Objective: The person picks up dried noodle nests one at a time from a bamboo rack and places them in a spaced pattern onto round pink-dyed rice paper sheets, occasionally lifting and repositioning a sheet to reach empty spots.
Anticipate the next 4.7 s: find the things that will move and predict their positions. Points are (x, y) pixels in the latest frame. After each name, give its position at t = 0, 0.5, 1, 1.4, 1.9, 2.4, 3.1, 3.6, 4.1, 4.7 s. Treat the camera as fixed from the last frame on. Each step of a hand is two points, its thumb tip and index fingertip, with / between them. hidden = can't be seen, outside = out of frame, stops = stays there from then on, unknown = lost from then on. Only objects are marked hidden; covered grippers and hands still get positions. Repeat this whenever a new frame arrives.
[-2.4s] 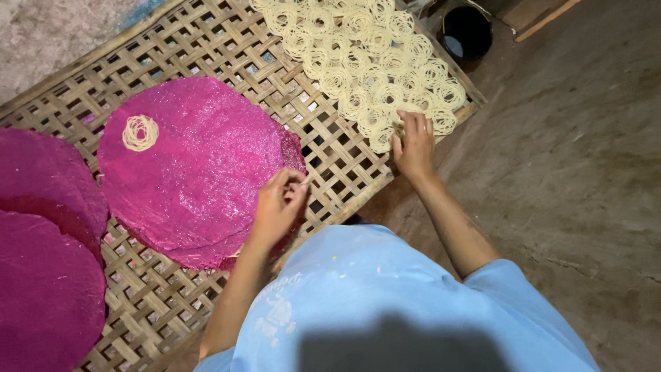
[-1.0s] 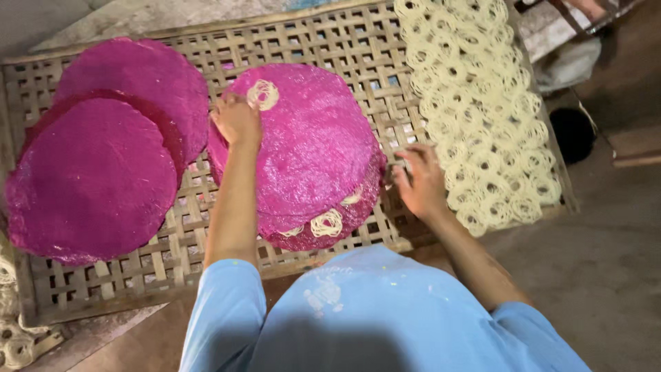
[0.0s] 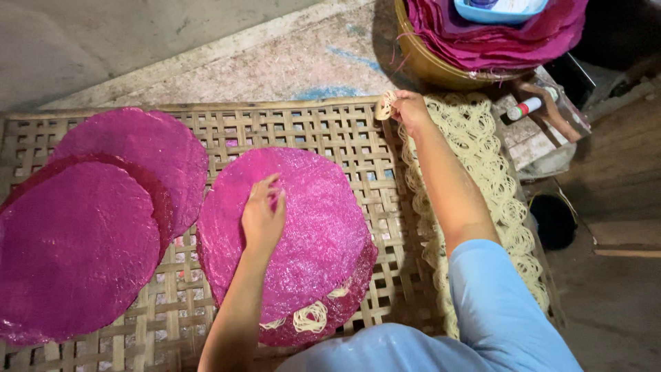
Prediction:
pink round sheet 1: (281, 229) (281, 229) (296, 225) (355, 235) (89, 254) (72, 262) (80, 258) stops
noodle nest 2: hidden hidden hidden (307, 186) (307, 186) (307, 186) (302, 190) (406, 145) (391, 130) (390, 136)
noodle nest 3: hidden hidden hidden (269, 182) (269, 182) (269, 182) (269, 182) (275, 181) (276, 181) (375, 171)
left hand: (281, 191)/(277, 174) (226, 231)/(216, 219) (222, 242)/(216, 234) (287, 353)/(295, 345) outside outside (216, 241)/(208, 219) (274, 178)/(265, 160) (275, 180)/(270, 173) (351, 207)/(349, 193)
right hand: (386, 95)/(383, 88) (395, 100)/(399, 90) (369, 207)/(369, 198) (370, 243)/(371, 233) (286, 288)/(291, 276) (253, 265)/(252, 256) (276, 199)/(283, 203) (403, 131)/(403, 124) (396, 125)/(401, 116) (380, 169)/(375, 163)

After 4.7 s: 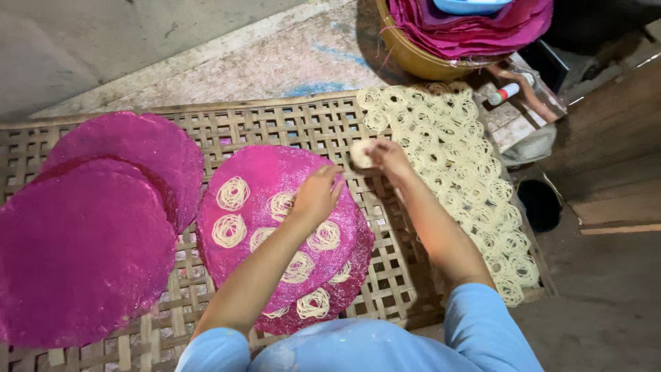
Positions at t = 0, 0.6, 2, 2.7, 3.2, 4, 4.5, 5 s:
noodle nest 3: (362, 153) (382, 135) (378, 142) stops
noodle nest 4: (324, 198) (326, 199) (382, 163) stops
noodle nest 5: (283, 206) (283, 206) (335, 208) (384, 188) (388, 193) (380, 198) stops
noodle nest 6: (324, 236) (324, 236) (324, 236) (324, 236) (327, 241) (392, 216) (386, 224) (386, 224)
noodle nest 7: (262, 240) (262, 240) (262, 240) (262, 240) (262, 240) (265, 250) (289, 275) (387, 248)
left hand: (341, 184)/(339, 171) (325, 197)/(321, 186) (331, 232)/(325, 221) (315, 231)/(309, 224) (323, 248)/(318, 242) (259, 256)/(257, 235) (286, 287)/(286, 277) (278, 288)/(280, 268)
right hand: (367, 147)/(361, 142) (378, 137)/(386, 114) (338, 206)/(333, 206) (379, 182)/(381, 172) (387, 197)/(393, 187) (394, 212)/(397, 203) (317, 272)/(306, 276) (391, 248)/(391, 238)

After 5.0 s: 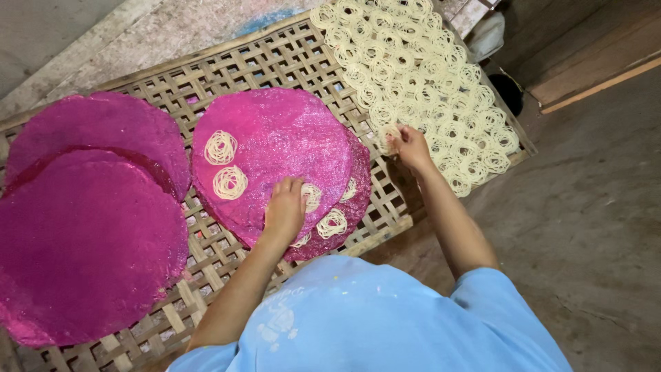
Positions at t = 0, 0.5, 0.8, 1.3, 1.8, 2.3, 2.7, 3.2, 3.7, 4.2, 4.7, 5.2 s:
noodle nest 8: (308, 196) (308, 197) (351, 202) (412, 162) (397, 164) (406, 169) (406, 169) hidden hidden hidden hidden hidden
noodle nest 9: (229, 183) (229, 183) (229, 183) (229, 183) (235, 181) (288, 211) (410, 185) (425, 189) (454, 197) hidden hidden hidden
noodle nest 10: (220, 148) (220, 148) (220, 148) (220, 148) (220, 148) (220, 148) (220, 148) (221, 150) (331, 194) (428, 196) stops
left hand: (304, 198)/(300, 181) (306, 199)/(300, 188) (354, 219)/(354, 203) (223, 185)/(203, 164) (222, 177)/(217, 173) (279, 221)/(277, 204) (225, 168)/(217, 148) (220, 148)/(210, 142) (328, 217)/(314, 196) (223, 186)/(215, 174) (216, 189)/(207, 178) (225, 175)/(216, 160)
right hand: (392, 136)/(389, 129) (398, 150)/(404, 134) (361, 197)/(351, 196) (412, 160)/(418, 151) (382, 174)/(388, 159) (289, 197)/(280, 203) (413, 178)/(413, 169) (425, 187)/(437, 170) (336, 197)/(326, 193) (434, 194)/(435, 201) (443, 198)/(451, 191) (447, 196)/(457, 186)

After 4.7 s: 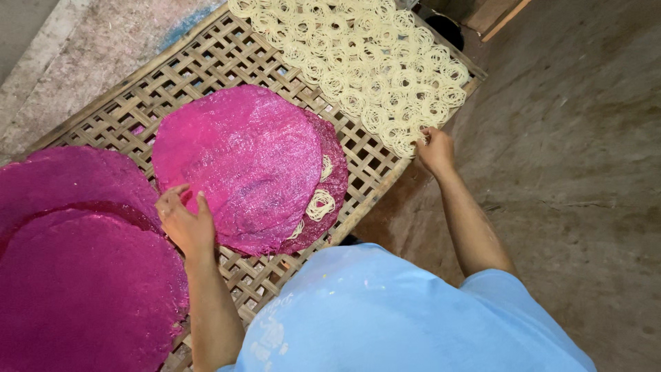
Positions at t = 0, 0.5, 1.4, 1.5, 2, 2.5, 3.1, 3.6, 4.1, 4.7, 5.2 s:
pink round sheet 2: (238, 168) (247, 165) (88, 299) (89, 301) (97, 297) stops
noodle nest 11: hidden hidden (227, 124) (227, 123) (223, 123) outside (230, 3) stops
noodle nest 12: hidden hidden (203, 112) (203, 112) (203, 112) (203, 112) (203, 112) (192, 102) (235, 24) (248, 19) (248, 19)
noodle nest 13: hidden hidden (202, 147) (202, 147) (202, 147) (202, 147) (202, 147) (202, 147) (201, 140) (205, 119) (262, 34)
left hand: (199, 199)/(186, 191) (203, 182)/(189, 170) outside outside (142, 202)/(130, 192) (171, 185)/(161, 177) (194, 165)/(180, 154) (190, 141)/(174, 141) (188, 129)/(180, 130) (204, 107)/(192, 102) (208, 155)/(184, 144)
right hand: (416, 138)/(421, 129) (418, 134)/(425, 121) (235, 139)/(225, 135) (233, 135)/(227, 131) (227, 118)/(228, 118) outside (197, 62)/(194, 54) (177, 80)/(179, 83) (218, 3)/outside (227, 60)/(230, 62) (249, 12)/(245, 12)

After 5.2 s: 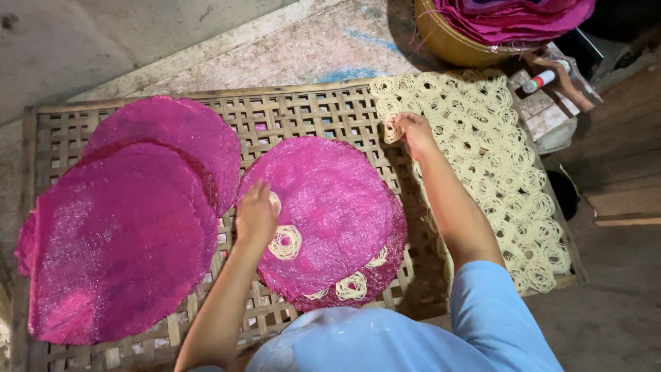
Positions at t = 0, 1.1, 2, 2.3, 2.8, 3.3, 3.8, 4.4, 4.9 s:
noodle nest 14: (271, 204) (353, 194) (356, 190) (374, 193) (394, 153) stops
noodle nest 15: (285, 242) (285, 242) (285, 242) (285, 242) (285, 242) (288, 242) (318, 254) (321, 259) (335, 258)
left hand: (278, 202)/(268, 181) (293, 245)/(286, 226) (337, 207)/(339, 197) (348, 214)/(348, 198) (272, 243)/(270, 227) (281, 248)/(274, 230) (318, 278)/(312, 260) (294, 265)/(290, 248) (323, 262)/(323, 253)
right hand: (393, 114)/(389, 112) (358, 183)/(354, 181) (364, 193)/(362, 186) (381, 187)/(377, 187) (400, 145)/(403, 145) (400, 156)/(409, 149) (321, 252)/(314, 257) (323, 263)/(336, 252) (344, 256)/(339, 252)

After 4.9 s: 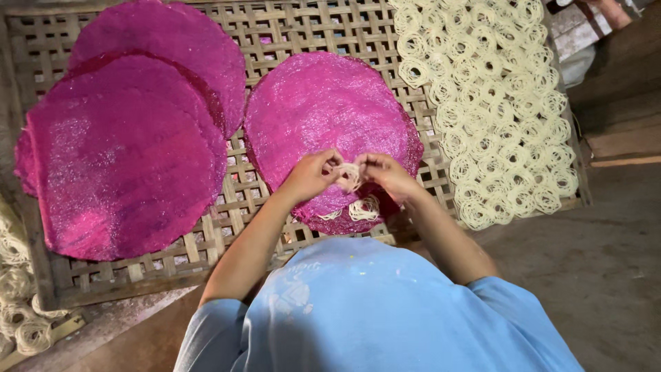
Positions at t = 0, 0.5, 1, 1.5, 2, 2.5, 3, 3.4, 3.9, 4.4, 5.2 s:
pink round sheet 3: (326, 130) (326, 130) (326, 130) (326, 130) (332, 139) (358, 135) (376, 142) (96, 180) (87, 184) (118, 83) outside
stack of pink round sheets: (174, 36) (174, 36) (174, 36) (174, 36) (174, 36) (174, 36) (174, 36) (174, 36) (174, 36) (149, 51) (15, 68)
noodle nest 15: (348, 177) (422, 109) (415, 92) (436, 90) (417, 96) (415, 103) stops
left hand: (341, 173)/(341, 165) (305, 145)/(302, 134) (271, 137)/(264, 122) (267, 128)/(255, 108) (268, 117)/(263, 107) (366, 159)/(366, 151) (300, 146)/(302, 133) (12, 226)/outside (16, 243)/outside (43, 255)/(21, 247) (37, 247)/(18, 241)
right hand: (360, 170)/(355, 166) (423, 99)/(420, 97) (424, 87)/(430, 79) (440, 74)/(441, 68) (427, 90)/(432, 81) (410, 101)/(413, 95) (469, 132)/(473, 133) (378, 130)/(377, 125) (163, 150)/(182, 108) (180, 55)/(194, 42) outside

